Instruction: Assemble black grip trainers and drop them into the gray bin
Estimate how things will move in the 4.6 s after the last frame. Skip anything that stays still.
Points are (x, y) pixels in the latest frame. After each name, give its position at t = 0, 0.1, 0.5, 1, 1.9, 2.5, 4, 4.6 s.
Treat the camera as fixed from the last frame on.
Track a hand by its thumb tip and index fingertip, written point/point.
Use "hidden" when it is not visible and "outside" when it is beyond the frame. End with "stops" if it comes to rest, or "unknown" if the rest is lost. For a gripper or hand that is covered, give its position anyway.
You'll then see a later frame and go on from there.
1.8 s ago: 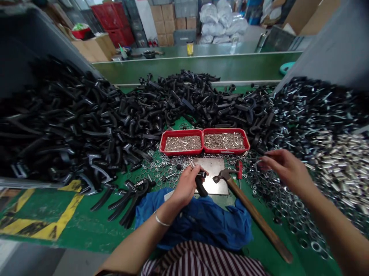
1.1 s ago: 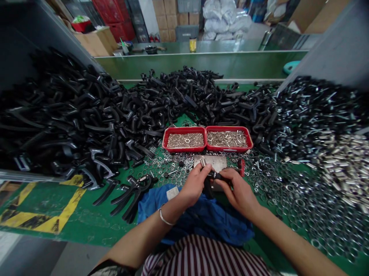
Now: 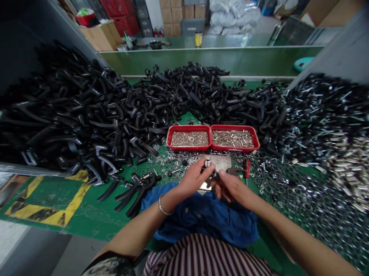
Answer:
wooden-handled claw hammer: (232, 173) (232, 173) (232, 173) (232, 173) (232, 173) (263, 198) (267, 199) (254, 185)
black grip handle with spring: (210, 175) (209, 174) (208, 175) (211, 181) (217, 186) (219, 177) (218, 174) (218, 174)
black-knobbed adjustment screw: (217, 175) (216, 175) (216, 176) (217, 181) (222, 186) hidden hidden hidden
left hand: (214, 166)/(213, 169) (210, 162)/(211, 166) (210, 166)/(212, 167) (214, 172)/(214, 174) (218, 175)/(218, 176) (235, 163)/(233, 159) (219, 164)/(221, 162) (220, 183)/(222, 159)
right hand: (218, 174)/(216, 190) (212, 180)/(218, 177) (215, 180)/(216, 188) (215, 184)/(216, 192) (220, 192)/(217, 201) (259, 200)/(259, 199) (256, 195)/(254, 193) (249, 190)/(248, 189)

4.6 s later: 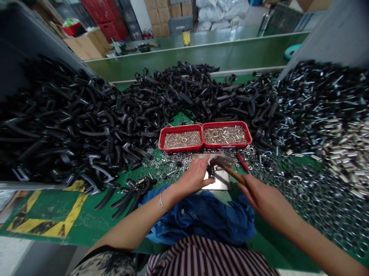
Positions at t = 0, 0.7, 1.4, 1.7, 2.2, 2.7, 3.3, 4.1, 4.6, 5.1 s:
wooden-handled claw hammer: (241, 181) (248, 187) stops
black grip handle with spring: (211, 172) (218, 184) (214, 187) (214, 190) (216, 199) (216, 205) (209, 191) (209, 187) stops
curved black grip handle: hidden hidden (150, 110) (196, 168) (206, 171) (209, 184) (199, 180) (198, 178) (198, 178) (202, 169)
left hand: (214, 181)/(213, 157) (198, 163)/(198, 150) (155, 120)/(154, 108) (200, 168)/(203, 173) (211, 173)/(212, 182) (214, 199)/(209, 184) (211, 179)/(198, 178) (216, 134)/(214, 135) (198, 163)/(198, 164) (201, 175)/(201, 176)
right hand: (241, 185)/(241, 185) (225, 174)/(219, 176) (218, 171)/(218, 180) (211, 171)/(214, 177) (215, 176)/(219, 182) (216, 191)/(212, 193) (217, 161)/(215, 155) (217, 129)/(216, 131) (214, 161)/(214, 165) (213, 162)/(213, 163)

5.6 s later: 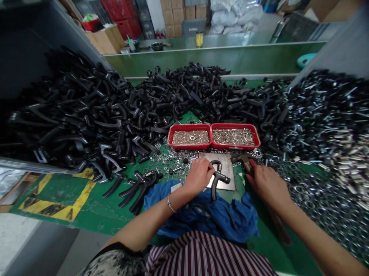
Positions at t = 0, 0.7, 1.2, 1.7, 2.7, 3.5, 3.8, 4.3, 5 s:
wooden-handled claw hammer: (264, 195) (254, 177) (267, 181) (244, 178) (271, 207) stops
blue cloth: (202, 215) (202, 215) (202, 215) (202, 215) (186, 225) (166, 222) (161, 227) (173, 220) (173, 220)
red-handled screwdriver: (256, 168) (256, 168) (256, 168) (256, 168) (256, 168) (256, 168) (256, 168) (250, 163) (232, 155)
black grip handle with spring: (216, 184) (220, 179) (214, 168) (217, 175) (207, 176) (212, 165) (219, 182) stops
curved black grip handle: (213, 166) (213, 166) (212, 156) (207, 160) (197, 169) (209, 158) (216, 166) (209, 171) (208, 172)
left hand: (214, 169)/(212, 171) (223, 183)/(217, 170) (210, 167)/(215, 145) (213, 175)/(212, 152) (167, 225)/(183, 208) (217, 178)/(210, 160) (223, 182)/(217, 166) (213, 175)/(212, 164) (211, 173)/(211, 164)
right hand: (249, 175)/(256, 174) (246, 176)/(243, 167) (260, 176)/(260, 163) (239, 181)/(229, 167) (208, 232)/(197, 217) (182, 230)/(177, 220) (205, 218)/(198, 207) (250, 163)/(258, 168) (227, 155)/(229, 154)

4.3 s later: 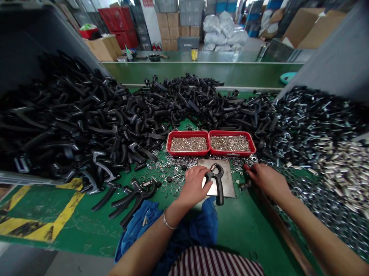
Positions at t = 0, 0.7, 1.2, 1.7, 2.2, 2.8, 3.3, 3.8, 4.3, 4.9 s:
red-handled screwdriver: (247, 169) (232, 162) (220, 160) (249, 169) hidden hidden (247, 172) stops
curved black grip handle: (208, 177) (207, 179) (209, 178) (209, 177) (207, 183) (207, 183) (207, 186) stops
left hand: (213, 182)/(212, 171) (211, 180)/(210, 170) (213, 181)/(210, 171) (212, 178)/(210, 166) (182, 143)/(183, 144) (211, 172)/(209, 173) (212, 174)/(209, 174) (211, 176)/(210, 175) (211, 179)/(211, 176) (211, 179)/(213, 174)
right hand: (248, 169)/(255, 174) (226, 161)/(228, 160) (214, 160)/(216, 160) (250, 168)/(254, 165) (199, 141)/(201, 143) (200, 139)/(200, 140) (217, 176)/(216, 176) (217, 177)/(216, 177) (218, 180)/(214, 175) (224, 186)/(212, 174)

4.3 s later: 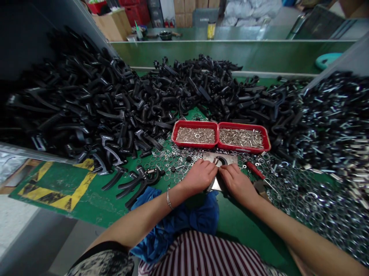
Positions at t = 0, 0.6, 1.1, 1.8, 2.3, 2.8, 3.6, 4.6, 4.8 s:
wooden-handled claw hammer: (264, 192) (264, 192) (271, 210) (257, 184) (247, 184) (257, 198) (258, 197) (249, 164) (251, 176)
curved black grip handle: (210, 182) (212, 181) (211, 178) (211, 178) (211, 178) (212, 177) (212, 179) (218, 167) (211, 170)
left hand: (216, 174)/(215, 170) (215, 174)/(218, 169) (186, 133)/(187, 134) (186, 133)/(190, 133) (188, 129)/(189, 130) (219, 156)/(219, 157) (221, 160)/(220, 160) (223, 185)/(220, 177) (219, 183)/(211, 177)
right hand: (223, 175)/(219, 170) (229, 182)/(217, 169) (265, 212)/(272, 213) (241, 178)/(241, 179) (237, 184)/(242, 191) (246, 182)/(246, 192) (247, 182)/(246, 189) (234, 163)/(236, 164) (238, 176)/(238, 176)

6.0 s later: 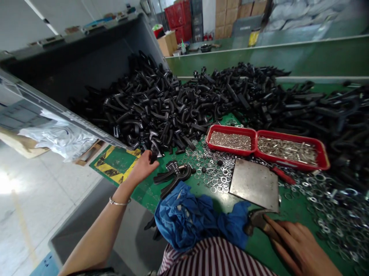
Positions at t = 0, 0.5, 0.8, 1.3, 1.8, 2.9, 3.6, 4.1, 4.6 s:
wooden-handled claw hammer: (280, 240) (277, 238) (290, 252) stops
black grip handle: (153, 156) (181, 160) (202, 163) (254, 170) (261, 174) (258, 169) (260, 175) (274, 190) (257, 177)
small silver spring: hidden hidden hidden hidden (287, 182) (290, 178) (285, 179) (276, 175) (265, 161)
left hand: (156, 161)/(155, 158) (200, 152)/(203, 155) (201, 153)/(201, 153) (268, 166)/(262, 167) (278, 180)/(274, 177) (262, 176)/(265, 164) (264, 181)/(264, 169) (287, 189)/(281, 189) (272, 166)/(270, 170)
right hand: (273, 242)/(264, 220) (297, 242)/(289, 223) outside outside (298, 188)/(296, 185) (287, 180)/(288, 178) (283, 180)/(286, 177) (285, 171)/(280, 173) (292, 202)/(288, 203)

